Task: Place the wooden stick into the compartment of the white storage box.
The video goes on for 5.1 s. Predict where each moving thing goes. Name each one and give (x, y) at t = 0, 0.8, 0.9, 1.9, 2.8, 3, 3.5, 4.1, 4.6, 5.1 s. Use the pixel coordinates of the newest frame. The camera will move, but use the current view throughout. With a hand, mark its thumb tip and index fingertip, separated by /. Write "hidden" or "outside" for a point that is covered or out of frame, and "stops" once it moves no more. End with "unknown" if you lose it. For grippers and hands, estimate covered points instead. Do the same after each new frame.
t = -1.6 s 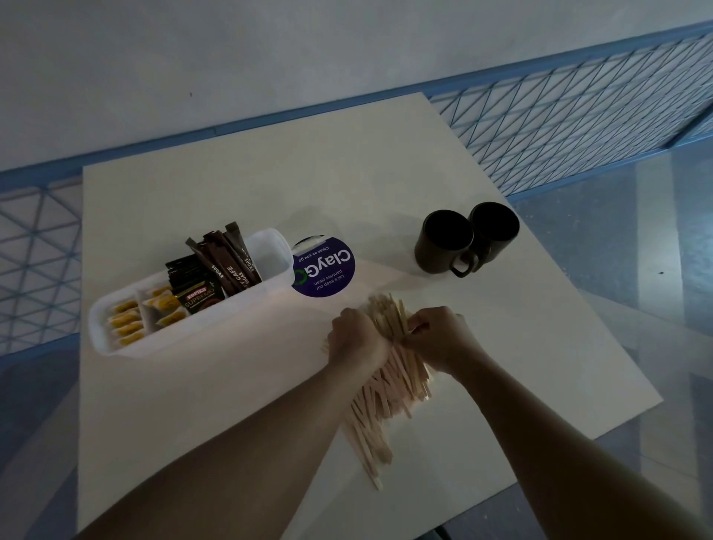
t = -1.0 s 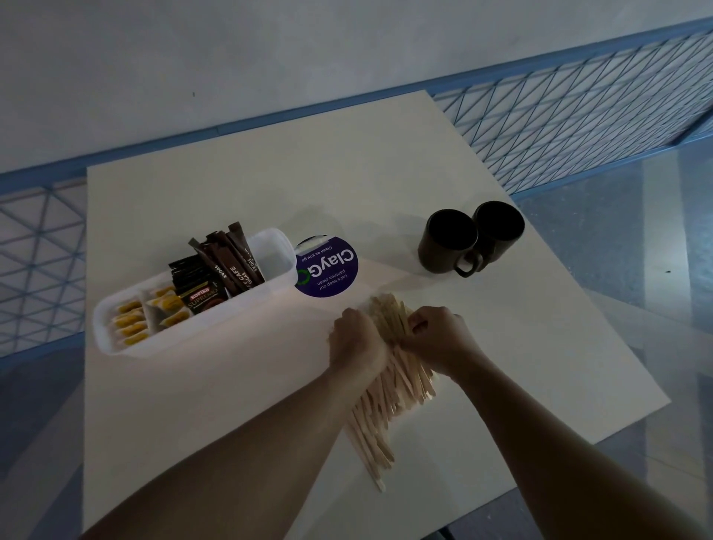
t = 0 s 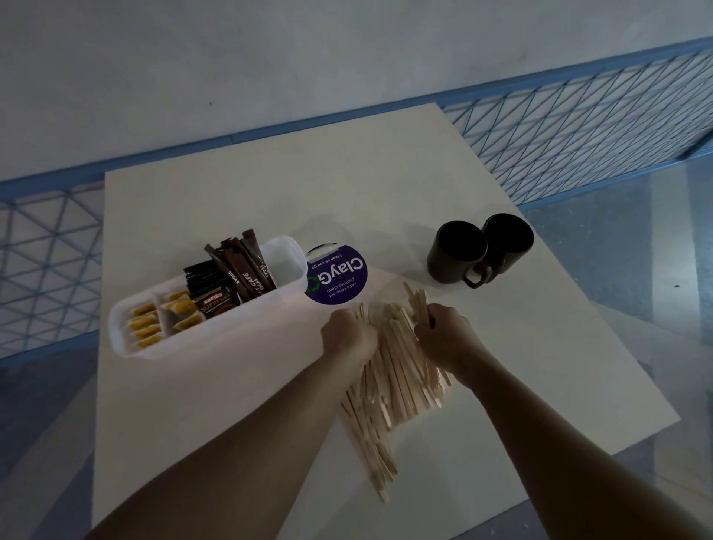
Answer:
bunch of wooden stir sticks: (361, 334) (320, 284) (307, 267) (260, 216) (265, 249) (269, 251) stops
bunch of wooden stir sticks: (427, 328) (363, 265) (353, 252) (290, 227) (281, 249) (281, 250) (285, 252) (282, 249) stops
left hand: (359, 335)/(356, 324) (318, 259)/(322, 240) (304, 241)/(302, 226) (264, 204)/(264, 198) (240, 208)/(234, 188) (245, 214)/(246, 196) (255, 211)/(257, 194) (285, 232)/(287, 230) (348, 339)/(337, 351) (362, 383)/(338, 369)
right hand: (424, 327)/(418, 333) (357, 270)/(344, 263) (343, 258)/(333, 246) (283, 232)/(267, 225) (286, 217)/(277, 205) (292, 226)/(273, 211) (284, 221)/(270, 212) (323, 236)/(324, 220) (411, 318)/(419, 289) (402, 344)/(419, 328)

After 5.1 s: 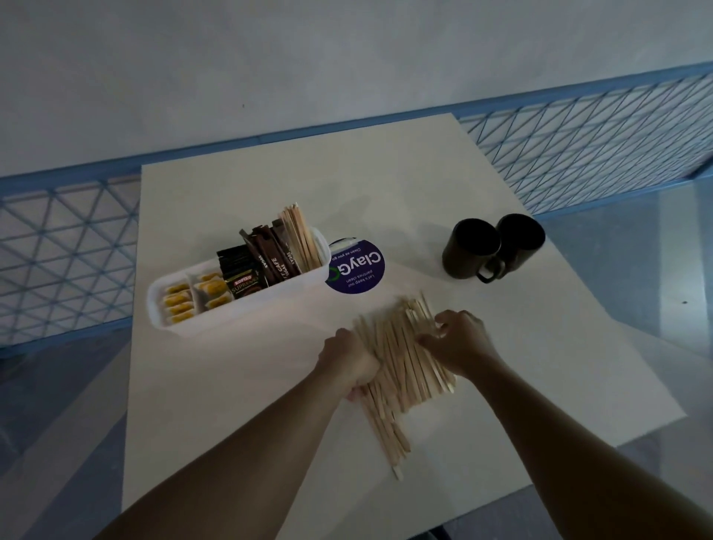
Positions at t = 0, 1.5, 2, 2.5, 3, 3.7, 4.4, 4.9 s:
bunch of wooden stir sticks: hidden (377, 357) (374, 355) (351, 329) (341, 294) (283, 181) (297, 229) (298, 233)
bunch of wooden stir sticks: hidden (416, 344) (420, 346) (428, 332) (403, 283) (317, 185) (309, 215) (305, 228)
left hand: (379, 365)/(356, 353) (390, 345)/(366, 341) (369, 344)/(371, 338) (353, 332)/(353, 325) (346, 275)/(352, 265) (284, 177)/(289, 156) (297, 211)/(293, 195) (287, 199)/(277, 179)
right hand: (417, 331)/(433, 318) (407, 344)/(418, 342) (421, 339)/(417, 345) (430, 329)/(421, 333) (402, 285)/(388, 285) (321, 201)/(305, 188) (311, 223)/(298, 217) (322, 226)/(307, 201)

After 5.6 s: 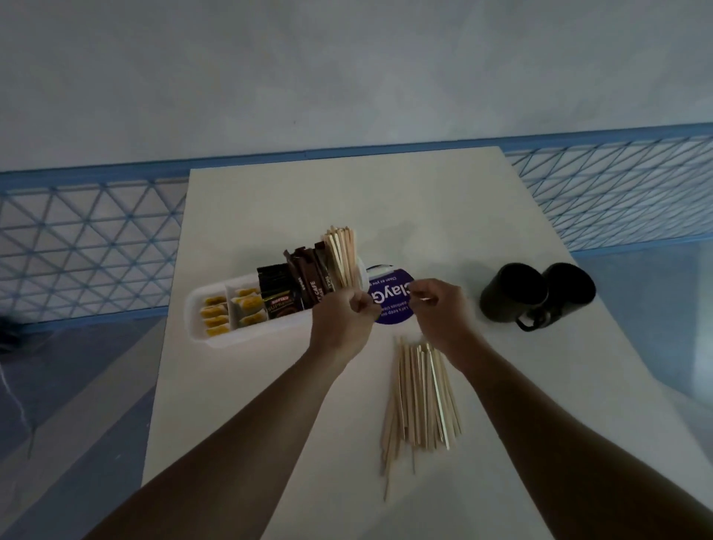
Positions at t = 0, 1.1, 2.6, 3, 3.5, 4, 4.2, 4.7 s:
bunch of wooden stir sticks: hidden hidden (401, 387) (394, 385) (380, 362) (378, 318) (372, 287) (336, 233)
bunch of wooden stir sticks: hidden hidden (444, 394) (445, 389) (457, 371) (434, 313) (410, 275) (368, 227)
left hand: (382, 305)/(371, 300) (419, 385)/(396, 369) (410, 373)/(396, 360) (403, 367)/(401, 368) (387, 355)/(388, 354) (387, 308)/(390, 299) (381, 275)/(386, 269) (339, 218)/(336, 203)
right hand: (415, 296)/(413, 283) (424, 377)/(439, 388) (448, 388)/(447, 388) (453, 384)/(446, 386) (464, 369)/(454, 376) (431, 308)/(419, 311) (408, 279)/(394, 275) (366, 234)/(354, 214)

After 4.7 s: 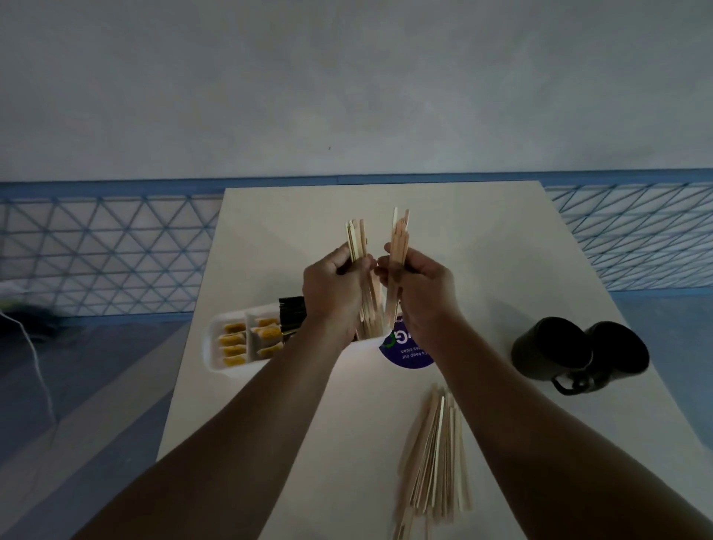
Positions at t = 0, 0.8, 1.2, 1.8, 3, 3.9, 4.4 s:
bunch of wooden stir sticks: (362, 271) (361, 293) (363, 299) (362, 299) (366, 301) hidden hidden
bunch of wooden stir sticks: (396, 267) (377, 292) (375, 299) (371, 297) (378, 301) hidden hidden
left hand: (366, 258)/(364, 242) (361, 284)/(364, 273) (348, 264)/(336, 238) (353, 274)/(361, 276) (419, 364)/(412, 349) (436, 442)/(414, 411) (413, 427)/(411, 416)
right hand: (393, 275)/(382, 254) (381, 296)/(363, 286) (385, 285)/(390, 257) (379, 291)/(359, 266) (437, 367)/(437, 342) (461, 449)/(460, 462) (454, 442)/(459, 455)

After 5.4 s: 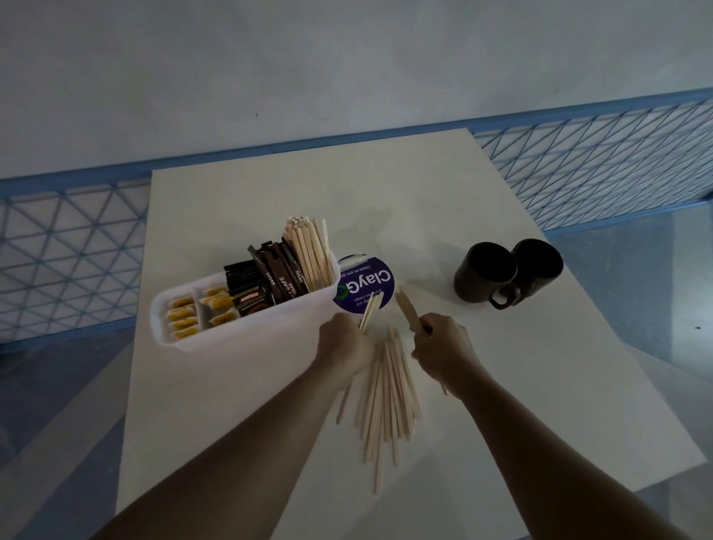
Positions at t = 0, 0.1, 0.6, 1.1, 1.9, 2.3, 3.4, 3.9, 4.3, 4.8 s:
bunch of wooden stir sticks: (359, 347) (356, 338) (337, 239) (296, 216) (310, 251) (310, 251) (306, 253) (303, 251) (300, 249) (308, 250)
bunch of wooden stir sticks: (421, 336) (416, 327) (371, 253) (325, 208) (319, 244) (319, 242) (316, 246) (314, 248) (309, 246) (321, 249)
left hand: (374, 333)/(370, 333) (372, 324)/(368, 316) (339, 236)/(344, 224) (298, 206)/(301, 194) (303, 227)/(297, 210) (301, 228)/(297, 213) (302, 220)/(278, 194) (305, 229)/(290, 228) (302, 221)/(297, 212) (310, 207)/(291, 187)
right hand: (421, 336)/(410, 336) (415, 327)/(403, 325) (376, 261)/(359, 253) (323, 223)/(311, 208) (333, 243)/(316, 232) (324, 242)/(329, 201) (319, 246)/(319, 205) (320, 247)/(315, 207) (317, 247)/(299, 209) (331, 261)/(329, 222)

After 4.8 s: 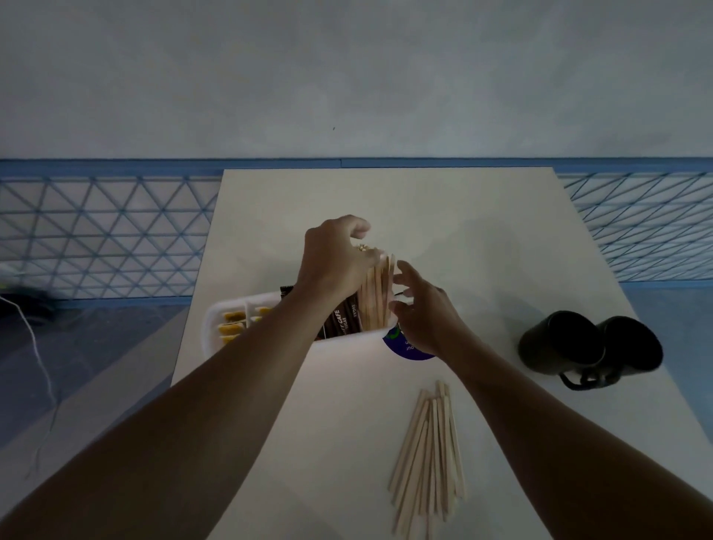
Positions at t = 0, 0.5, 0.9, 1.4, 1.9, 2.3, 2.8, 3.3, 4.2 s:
bunch of wooden stir sticks: hidden (412, 468) (420, 477) (409, 481) (402, 451) (402, 442) (400, 449) (404, 441) (375, 425)
bunch of wooden stir sticks: hidden (447, 461) (455, 470) (455, 468) (455, 459) (456, 458) (454, 454) (467, 445) (465, 448)
left hand: (385, 248)/(367, 221) (429, 367)/(412, 342) (433, 442)/(410, 408) (412, 440)/(407, 417) (394, 426)/(395, 413) (394, 432)/(393, 423) (394, 430)/(396, 417) (397, 429)/(395, 409) (400, 433)/(383, 406)
right hand: (392, 302)/(396, 259) (441, 367)/(448, 338) (451, 434)/(460, 429) (461, 450)/(461, 458) (433, 444)/(457, 434) (447, 443)/(451, 443) (447, 435)/(446, 437) (467, 432)/(456, 433) (438, 439)/(455, 434)

